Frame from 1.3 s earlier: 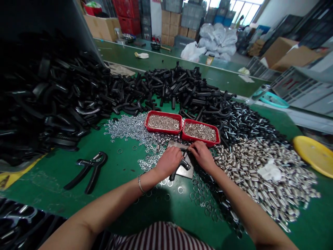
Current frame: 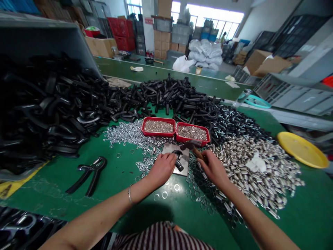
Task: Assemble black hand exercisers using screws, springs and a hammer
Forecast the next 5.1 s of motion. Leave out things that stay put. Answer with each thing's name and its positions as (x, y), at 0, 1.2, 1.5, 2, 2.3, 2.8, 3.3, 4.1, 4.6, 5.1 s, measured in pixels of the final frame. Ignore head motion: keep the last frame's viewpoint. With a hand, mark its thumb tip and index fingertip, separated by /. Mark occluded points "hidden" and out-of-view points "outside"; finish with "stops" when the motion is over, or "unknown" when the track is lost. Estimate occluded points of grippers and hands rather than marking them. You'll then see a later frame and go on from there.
wooden-handled hammer: (207, 165) (207, 170) (241, 163) (245, 172) stops
red-handled screwdriver: hidden hidden (199, 156) (198, 149) (192, 141) (186, 143) (187, 137) (186, 137) (185, 143) (183, 134)
left hand: (175, 165)/(178, 157) (176, 165)/(171, 144) (177, 161)/(173, 142) (175, 161)/(174, 151) stops
right hand: (201, 160)/(201, 158) (199, 164)/(199, 164) (231, 152)/(232, 150) (197, 150)/(200, 151) (193, 142)/(193, 142) (184, 144)/(185, 145) (186, 138)/(183, 140) (188, 137)/(185, 140) (184, 145)/(184, 147) (184, 132)/(178, 137)

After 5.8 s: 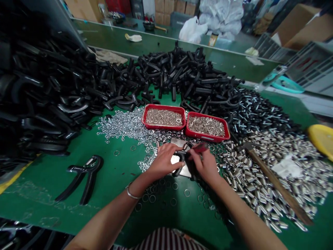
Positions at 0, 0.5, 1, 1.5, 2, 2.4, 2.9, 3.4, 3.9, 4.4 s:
red-handled screwdriver: (198, 149) (215, 139) hidden hidden hidden (213, 152) stops
left hand: (185, 164)/(183, 150) (185, 165)/(185, 150) (160, 114)/(160, 116) (159, 115)/(160, 114) (159, 115)/(162, 116) (178, 139)/(178, 138) (176, 156)/(175, 156) (174, 202)/(176, 199) (184, 211)/(179, 211) (174, 175)/(174, 173)
right hand: (192, 150)/(194, 149) (206, 148)/(208, 149) (176, 123)/(175, 124) (172, 120)/(171, 121) (181, 112)/(179, 113) (218, 163)/(216, 163) (210, 168)/(208, 169) (190, 155)/(189, 156) (190, 159)/(186, 158) (262, 174)/(257, 168)

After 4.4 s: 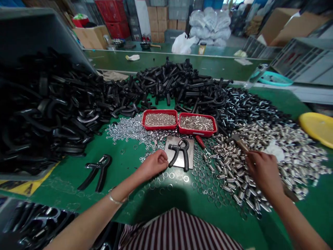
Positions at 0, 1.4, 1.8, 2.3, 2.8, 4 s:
wooden-handled hammer: (260, 164) (268, 171) (222, 163) (210, 162) (214, 173) (221, 166)
left hand: (168, 163)/(168, 162) (179, 149)/(183, 148) (160, 118)/(158, 120) (159, 114)/(162, 114) (181, 140)/(184, 138) (185, 141)/(184, 139)
right hand: (245, 159)/(241, 154) (246, 151)/(245, 158) (213, 162)/(213, 165) (200, 159)/(203, 164) (208, 166)/(205, 170) (207, 158)/(207, 164)

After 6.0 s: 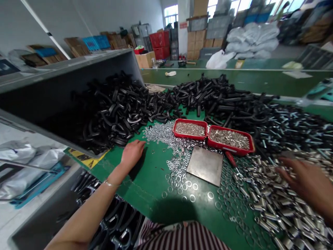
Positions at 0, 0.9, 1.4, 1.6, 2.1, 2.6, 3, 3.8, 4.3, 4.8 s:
silver coil spring: hidden (229, 164) (222, 162) (221, 159) (220, 161) (202, 157) (202, 159) (218, 168) (217, 163) (221, 155)
left hand: (143, 148)/(143, 144) (213, 158)/(213, 157) (217, 157)/(216, 156) (218, 157)/(218, 156) (217, 156)/(215, 155) (205, 156)/(204, 155) (205, 158)/(203, 158) (215, 168)/(214, 167) (143, 122)/(142, 121) unknown

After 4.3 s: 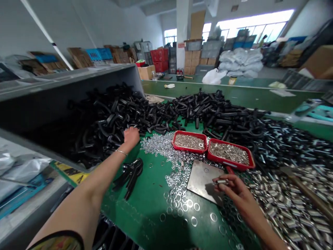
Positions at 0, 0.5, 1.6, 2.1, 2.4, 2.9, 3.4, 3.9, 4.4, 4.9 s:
curved black exerciser handle: hidden hidden (213, 205) (188, 174) (197, 177) (207, 180) (204, 182) (210, 188) (212, 188) (210, 190)
silver coil spring: (221, 182) (223, 172) (226, 188) (191, 160) (199, 162) (206, 164) (202, 164) (209, 168) (205, 164) (208, 165)
adjusting screw with black knob: hidden hidden hidden hidden hidden hidden hidden hidden (225, 171) (221, 180)
right hand: (221, 185)/(220, 179) (226, 170)/(228, 169) (227, 190)/(224, 189) (208, 171)/(207, 174) (216, 171)/(211, 170) (216, 181)/(218, 179) (247, 181)/(243, 176) (272, 173)/(267, 172) (235, 177)/(236, 169) (227, 186)/(226, 180)

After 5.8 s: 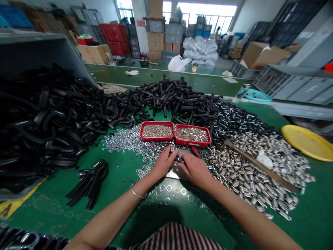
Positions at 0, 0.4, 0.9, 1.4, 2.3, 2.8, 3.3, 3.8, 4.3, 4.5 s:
wooden-handled hammer: (258, 165) (258, 165) (258, 165) (258, 163) (222, 175) (215, 176) (211, 172) (208, 171) stops
curved black exerciser handle: (176, 163) (175, 167) (173, 169) (169, 159) (169, 162) (172, 163) (173, 159) (177, 163) (181, 167) (183, 165)
silver coil spring: (172, 149) (173, 151) (178, 154) (183, 157) (183, 157) (182, 158) (180, 160) (186, 148) (186, 150) (188, 148)
left hand: (176, 151)/(176, 154) (177, 153)/(177, 154) (183, 159)/(181, 159) (184, 135)/(183, 136) (177, 151)/(175, 154) (181, 162)/(179, 151) (179, 166)/(176, 146) (168, 136)/(169, 132) (148, 115)/(151, 116) (148, 107)/(151, 104)
right hand: (179, 163)/(180, 166) (180, 161)/(177, 174) (185, 164)/(186, 171) (245, 157)/(245, 156) (213, 165)/(212, 167) (204, 167)/(203, 168) (200, 159)/(198, 158) (183, 149)/(180, 152) (185, 150)/(182, 152) (188, 148)/(184, 150)

